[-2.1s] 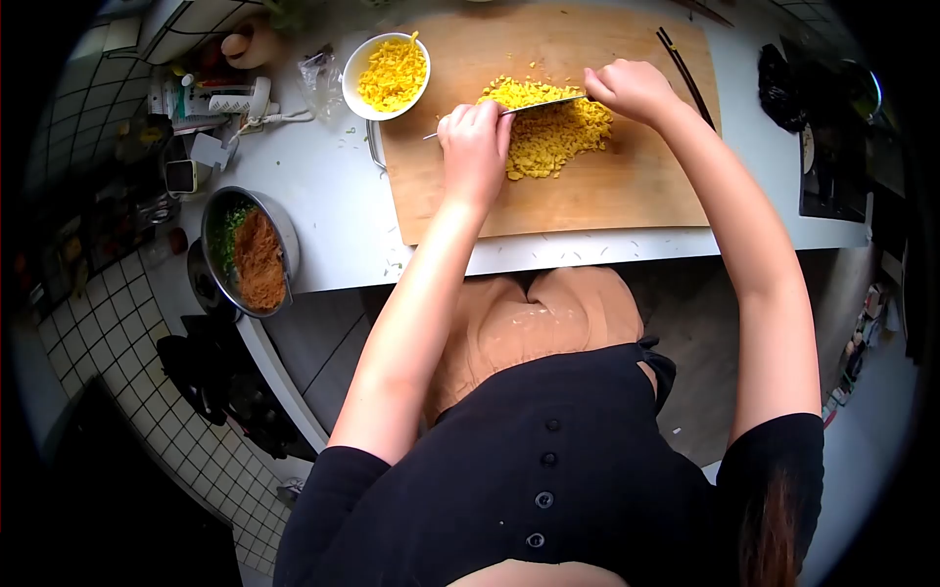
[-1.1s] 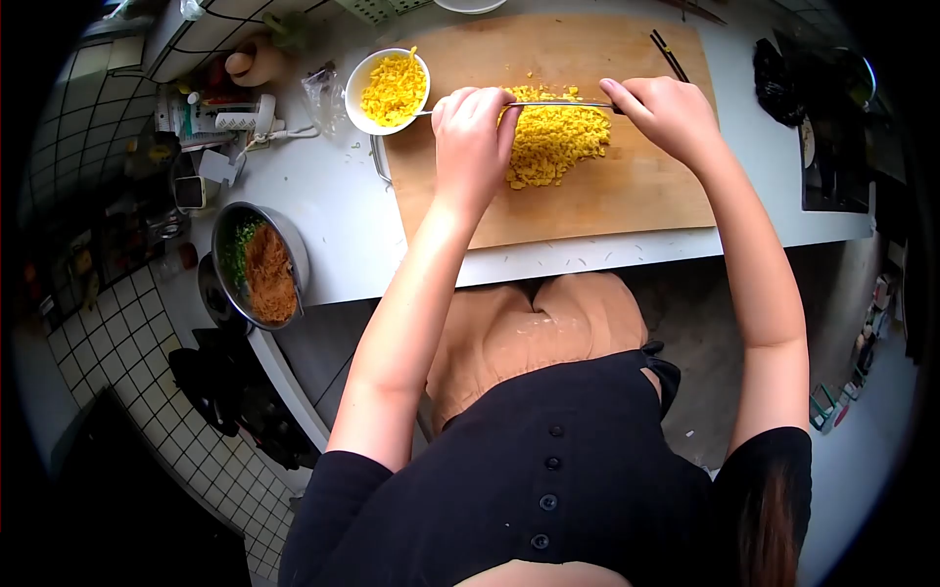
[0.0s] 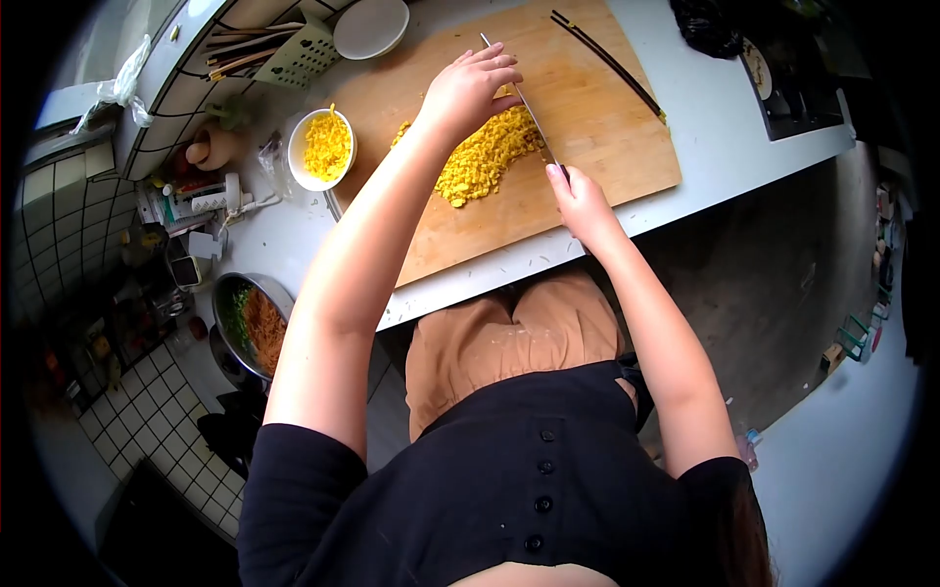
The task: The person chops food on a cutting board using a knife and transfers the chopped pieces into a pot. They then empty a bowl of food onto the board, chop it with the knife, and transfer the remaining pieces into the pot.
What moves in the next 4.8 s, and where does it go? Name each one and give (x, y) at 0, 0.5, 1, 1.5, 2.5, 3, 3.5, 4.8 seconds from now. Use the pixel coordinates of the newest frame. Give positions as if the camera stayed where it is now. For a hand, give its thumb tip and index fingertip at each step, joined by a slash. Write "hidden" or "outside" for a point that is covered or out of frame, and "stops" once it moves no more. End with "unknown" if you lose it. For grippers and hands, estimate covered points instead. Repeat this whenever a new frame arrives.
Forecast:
steel cleaver with wooden handle: (524, 106) (514, 97) (502, 99) (484, 96) (508, 98) (507, 93) (519, 85) (458, 166)
pile of finely chopped egg: (483, 153) (483, 153) (483, 153) (483, 153) (483, 153) (483, 153) (483, 153) (461, 160)
left hand: (518, 98)/(515, 76) (500, 87)/(496, 68) (457, 86)/(486, 70) (441, 95)/(469, 68) (459, 96)/(493, 65) (458, 86)/(484, 50) (384, 206)/(390, 192) (394, 243)/(410, 247)
right hand: (548, 165)/(557, 192) (534, 152)/(546, 183) (519, 155)/(530, 185) (519, 145)/(537, 176) (550, 138)/(571, 171) (553, 137)/(576, 167) (570, 145)/(593, 160) (529, 98)/(519, 96)

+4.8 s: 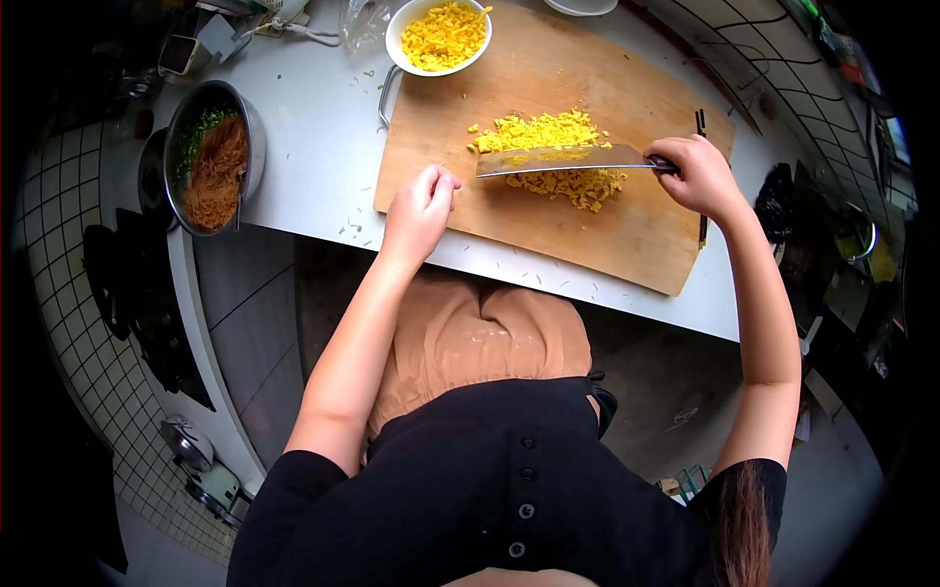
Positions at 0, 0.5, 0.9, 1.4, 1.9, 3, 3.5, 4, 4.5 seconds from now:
steel cleaver with wooden handle: (558, 160) (529, 161) (481, 164) (486, 170) (500, 163) (517, 143) (544, 142) (548, 123) (552, 112)
left hand: (445, 177)/(453, 192) (431, 130)/(450, 179) (450, 115)/(448, 152) (448, 125)/(451, 153) (460, 124)/(460, 154) (477, 112)/(479, 145) (504, 108)/(498, 139) (515, 94)/(512, 124) (514, 87)/(516, 120)
right hand: (665, 169)/(657, 159) (575, 248)/(590, 256) (521, 245)/(539, 254) (542, 225)/(563, 243) (554, 210)/(581, 233) (579, 182)/(618, 218) (597, 171)/(632, 206) (607, 157)/(650, 186) (617, 138)/(666, 169)

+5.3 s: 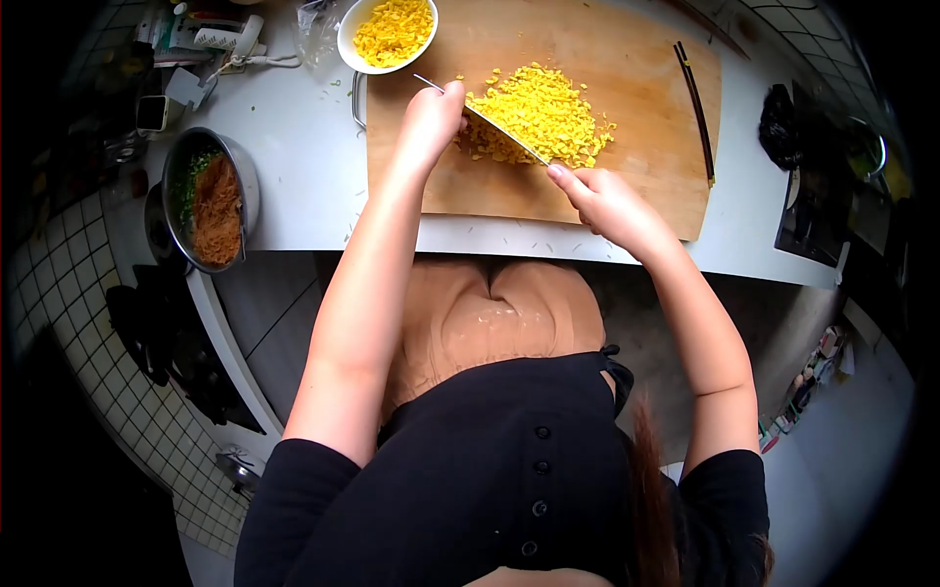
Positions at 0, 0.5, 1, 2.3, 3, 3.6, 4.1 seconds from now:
steel cleaver with wooden handle: (492, 126) (488, 134) (633, 141) (593, 144) (531, 147) (569, 142) (558, 139)
pile of finely chopped egg: (538, 117) (538, 117) (538, 117) (528, 119) (505, 124) (541, 135) (522, 139)
left hand: (457, 89)/(457, 119) (460, 86)/(457, 122) (444, 144)/(443, 132) (454, 124)/(457, 107) (457, 120)/(458, 107) (454, 138)/(451, 134) (442, 158)/(451, 153)
right hand: (551, 170)/(573, 206) (538, 188)/(555, 215) (644, 222)/(617, 237) (611, 203)/(587, 228) (554, 204)/(531, 236) (599, 206)/(578, 240) (600, 202)/(583, 238)

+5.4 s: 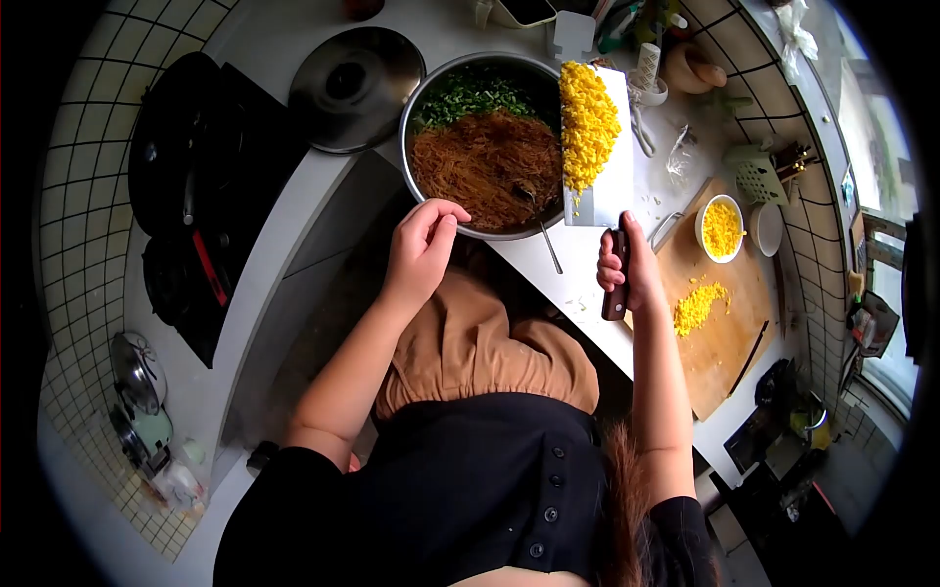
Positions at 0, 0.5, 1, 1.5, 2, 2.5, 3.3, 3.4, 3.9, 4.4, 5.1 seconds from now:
steel cleaver with wooden handle: (598, 147) (582, 137) (579, 130) (581, 136) (581, 127) (597, 133) (728, 335) (733, 345) (732, 316) (730, 353) (720, 392)
pile of finely chopped egg: (587, 125) (574, 122) (531, 128) stops
left hand: (453, 217)/(463, 221) (430, 195)/(439, 197) (476, 137)/(475, 141) (572, 77)/(553, 73) (582, 116)/(567, 108) (571, 133)/(562, 123) (634, 222)/(646, 214) (662, 277)/(672, 271) (654, 345)/(658, 341) (690, 307)/(695, 295) (701, 284)/(706, 267)
right hand: (628, 212)/(611, 248) (612, 195)/(598, 229) (600, 208)/(588, 232) (593, 222)/(578, 242) (593, 217)/(573, 239) (604, 224)/(580, 239) (696, 380)/(687, 383) (707, 386)/(698, 391) (724, 362)/(723, 366) (707, 393)/(697, 402) (698, 419)/(686, 424)

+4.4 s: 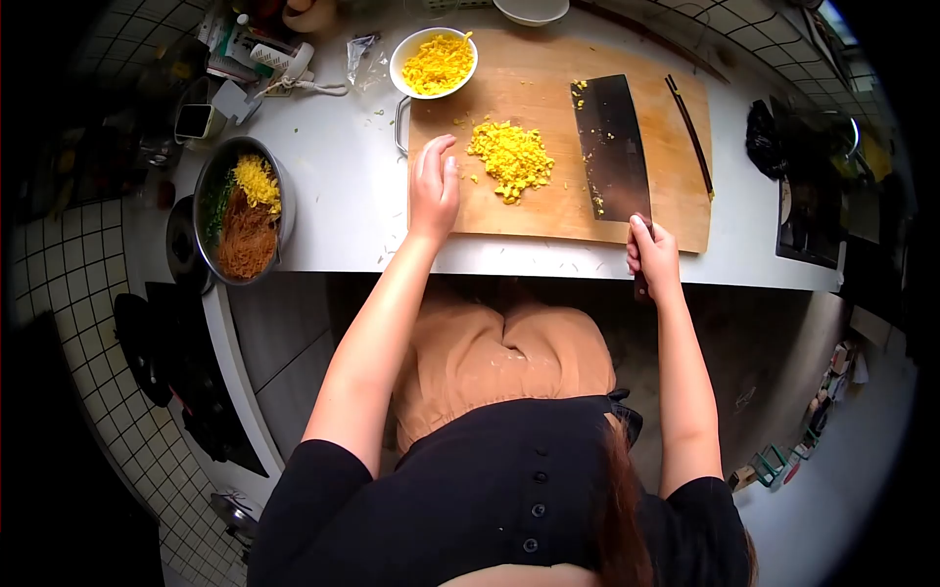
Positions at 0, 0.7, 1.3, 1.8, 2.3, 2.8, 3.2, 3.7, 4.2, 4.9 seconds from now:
steel cleaver with wooden handle: (613, 148) (680, 202) (600, 196) (554, 181) (516, 168) (522, 168) (490, 152) (246, 170) (213, 190) (214, 185)
left hand: (452, 161)/(452, 143) (469, 125)/(467, 105) (495, 132)/(495, 111) (500, 134)/(500, 110) (497, 131)/(502, 109) (508, 137)/(513, 115) (452, 121)/(454, 90) (203, 167)/(202, 145) (198, 184)/(203, 165) (199, 164)/(178, 164)
right hand: (633, 218)/(632, 241) (677, 256)/(665, 274) (600, 253)/(588, 275) (546, 239)/(535, 261) (510, 223)/(501, 248) (514, 228)/(504, 254) (483, 226)/(476, 258) (279, 219)/(291, 246) (237, 228)/(249, 240) (241, 238)/(257, 248)

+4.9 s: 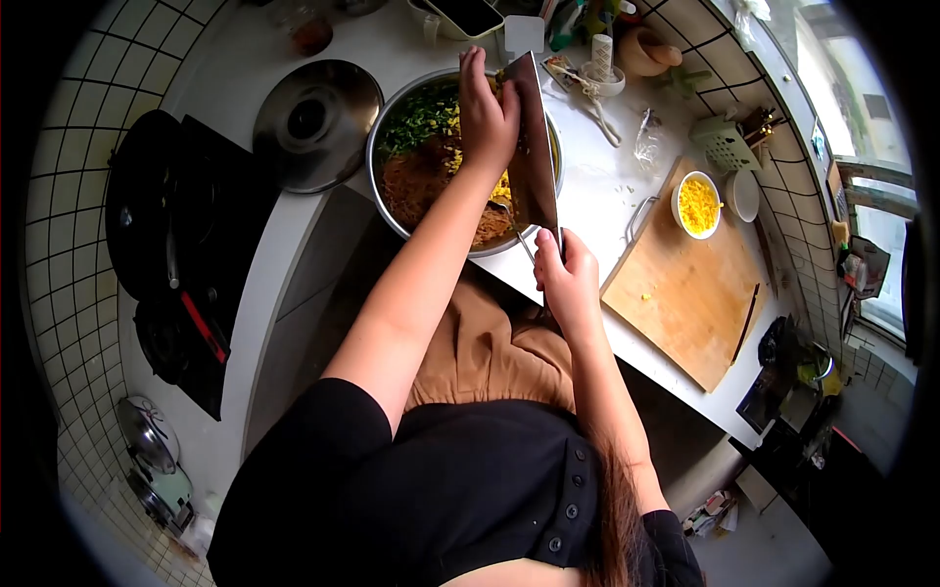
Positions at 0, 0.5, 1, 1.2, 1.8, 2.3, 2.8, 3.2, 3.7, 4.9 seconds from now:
steel cleaver with wooden handle: (532, 139) (541, 138) (587, 153) (684, 233) (731, 367) (740, 366) (741, 370) (739, 368) (738, 365) (750, 345)
small white bowl: (696, 205) (696, 205) (696, 205) (696, 205) (693, 202) (735, 287) (743, 304) (745, 299) (745, 309) (705, 218)
batch of coarse scrambled egg pieces: (698, 205) (698, 205) (698, 205) (698, 205) (689, 199) (726, 276) (725, 304) (718, 308) (712, 303) (712, 303)
left hand: (509, 85)/(482, 52) (448, 101)/(451, 92) (494, 126)/(493, 124) (583, 167)/(578, 162) (676, 198)/(668, 191) (723, 278)/(730, 251) (722, 298)/(746, 284) (724, 294)/(746, 279) (721, 296)/(752, 297) (691, 209)/(680, 195)
right hand: (542, 233)/(538, 252) (552, 231)/(556, 251) (586, 259)/(583, 275) (652, 317)/(642, 329) (701, 403)/(690, 410) (715, 400)/(705, 407) (715, 404)/(706, 410) (713, 403)/(704, 406) (713, 400)/(704, 404) (732, 385)/(724, 390)

